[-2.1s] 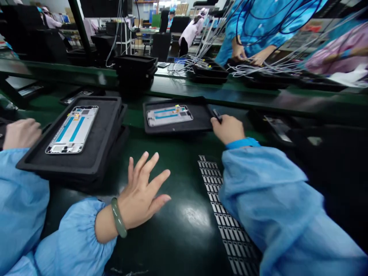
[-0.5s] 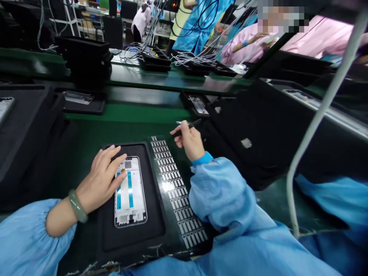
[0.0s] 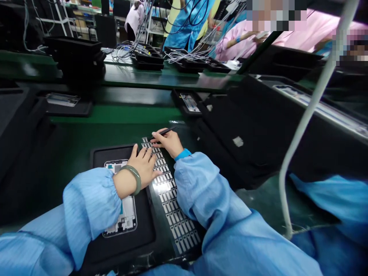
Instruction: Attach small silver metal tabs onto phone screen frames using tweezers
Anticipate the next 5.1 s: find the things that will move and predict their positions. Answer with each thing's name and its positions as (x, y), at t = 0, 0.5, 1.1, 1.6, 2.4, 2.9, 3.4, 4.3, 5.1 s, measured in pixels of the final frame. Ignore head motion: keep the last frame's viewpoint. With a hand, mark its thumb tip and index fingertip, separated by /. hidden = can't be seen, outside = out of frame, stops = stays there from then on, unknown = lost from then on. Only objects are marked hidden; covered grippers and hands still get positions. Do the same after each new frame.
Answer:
black tweezers: (163, 133) (161, 132) (161, 132) (161, 131) (154, 152) (162, 186) (163, 214) (168, 211) (145, 144)
small silver metal tab: hidden hidden hidden (145, 139) (124, 163) (115, 183) (116, 185) (117, 191) (105, 171)
left hand: (162, 171)/(156, 155) (157, 169)/(156, 155) (157, 170)/(156, 156) (157, 170)/(157, 156) (118, 167)/(120, 165) (101, 193)/(114, 189) unknown
right hand: (153, 133)/(156, 134) (151, 132)/(154, 134) (151, 132)/(153, 134) (153, 130)/(154, 131) (138, 155)/(142, 153) (132, 189)/(138, 183) (128, 204)/(134, 200) (134, 201)/(131, 192) (127, 148)/(131, 146)

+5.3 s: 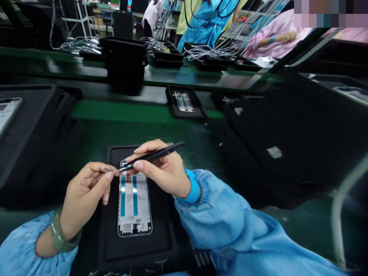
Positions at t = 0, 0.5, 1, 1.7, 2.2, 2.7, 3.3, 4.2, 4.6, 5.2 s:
black tweezers: (152, 156) (148, 158) (151, 157) (147, 165) (153, 146) (145, 153) (145, 153) (143, 147) (140, 153) (140, 152)
small silver metal tab: (117, 172) (119, 171) (121, 169) (120, 172) (130, 160) (125, 166) (126, 165) hidden hidden hidden
left hand: (111, 173)/(110, 170) (114, 176)/(114, 173) (115, 178)/(118, 167) (122, 175)/(121, 178) (123, 181)/(123, 168) (124, 186)/(123, 175) (123, 186)/(127, 170) (129, 182)/(129, 168) stops
right hand: (135, 165)/(137, 152) (128, 167)/(132, 159) (132, 160)/(137, 157) (127, 174)/(130, 160) (139, 149)/(144, 148) (132, 158)/(136, 156) (131, 159)/(136, 157) (130, 151)/(134, 148) (130, 157)/(131, 155) (130, 156)/(131, 154)

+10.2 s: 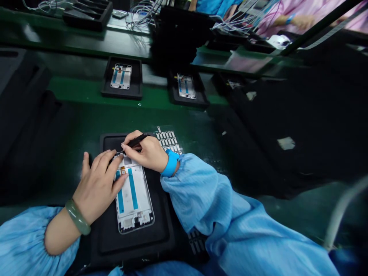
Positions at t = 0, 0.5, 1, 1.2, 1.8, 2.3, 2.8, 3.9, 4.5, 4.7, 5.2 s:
black tweezers: (134, 142) (133, 140) (134, 141) (135, 140) (135, 139) (134, 141) (136, 142) (148, 119) (148, 131) (181, 100) (145, 78)
black tray with phone frame: (134, 192) (134, 192) (134, 192) (134, 192) (134, 192) (134, 192) (134, 192) (134, 192) (133, 189) (140, 137) (58, 65)
black tray with phone frame: (122, 77) (122, 77) (122, 77) (122, 77) (122, 77) (122, 77) (122, 77) (122, 77) (89, 68) (88, 71) (92, 64)
left hand: (125, 174)/(123, 157) (125, 174)/(123, 157) (125, 174)/(123, 157) (125, 174)/(123, 157) (125, 173)/(123, 157) (125, 173)/(123, 156) (125, 173)/(123, 157) (125, 172)/(124, 156) (99, 98)/(103, 96) (92, 87)/(98, 90) (111, 97)/(116, 98)
right hand: (124, 146)/(125, 145) (123, 145)/(124, 143) (125, 144)/(126, 142) (126, 144)/(126, 143) (125, 144)/(125, 143) (124, 146)/(123, 146) (126, 146)/(125, 145) (131, 126)/(132, 126) (150, 132)/(148, 130) (176, 103)/(176, 104) (142, 77)/(141, 88)

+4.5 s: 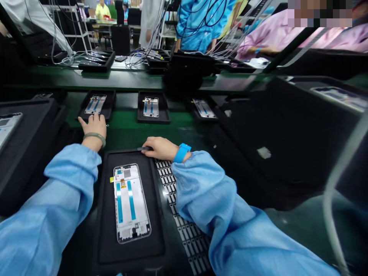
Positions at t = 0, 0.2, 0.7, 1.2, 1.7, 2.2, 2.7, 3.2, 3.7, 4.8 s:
black tweezers: (144, 149) (170, 122) (139, 107) (182, 147) (172, 140) (165, 139) (166, 139) (164, 140) (150, 145) (129, 157)
black tray with phone frame: (131, 204) (136, 154) (73, 105) stops
black tray with phone frame: (96, 105) (96, 105) (98, 105) (117, 186) (126, 211) stops
small silver metal tab: hidden hidden hidden (154, 147) (154, 147) (154, 147) (154, 147) (143, 148) (126, 156) (112, 172)
left hand: (103, 124)/(107, 122) (98, 116)/(103, 117) (111, 124)/(116, 124) (135, 234)/(146, 227) (157, 169)/(158, 155) (156, 165)/(156, 157) (155, 164)/(157, 157) (146, 155)/(145, 149) (128, 158)/(127, 160) (111, 192)/(112, 180)
right hand: (145, 150)/(144, 148) (166, 125)/(166, 125) (136, 107)/(137, 114) (171, 147)/(173, 147) (163, 139)/(165, 141) (158, 139)/(161, 140) (159, 139)/(161, 139) (155, 138)/(156, 139) (135, 148)/(138, 144) (116, 162)/(118, 162)

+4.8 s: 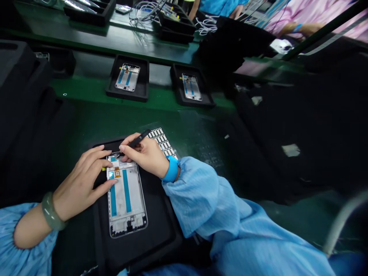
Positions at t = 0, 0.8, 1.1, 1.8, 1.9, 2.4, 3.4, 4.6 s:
black tweezers: (135, 142) (134, 143) (142, 128) (133, 140) (133, 139) (119, 155) (132, 141) (131, 139)
left hand: (113, 180)/(113, 166) (115, 177)/(119, 160) (116, 176)/(119, 160) (116, 176)/(118, 156) stops
right hand: (120, 147)/(122, 147) (120, 149)/(122, 148) (126, 131)/(130, 129) (120, 145)/(121, 142) (121, 145)/(121, 142) (117, 150)/(113, 149) (119, 146)/(119, 144) (119, 145)/(119, 143)

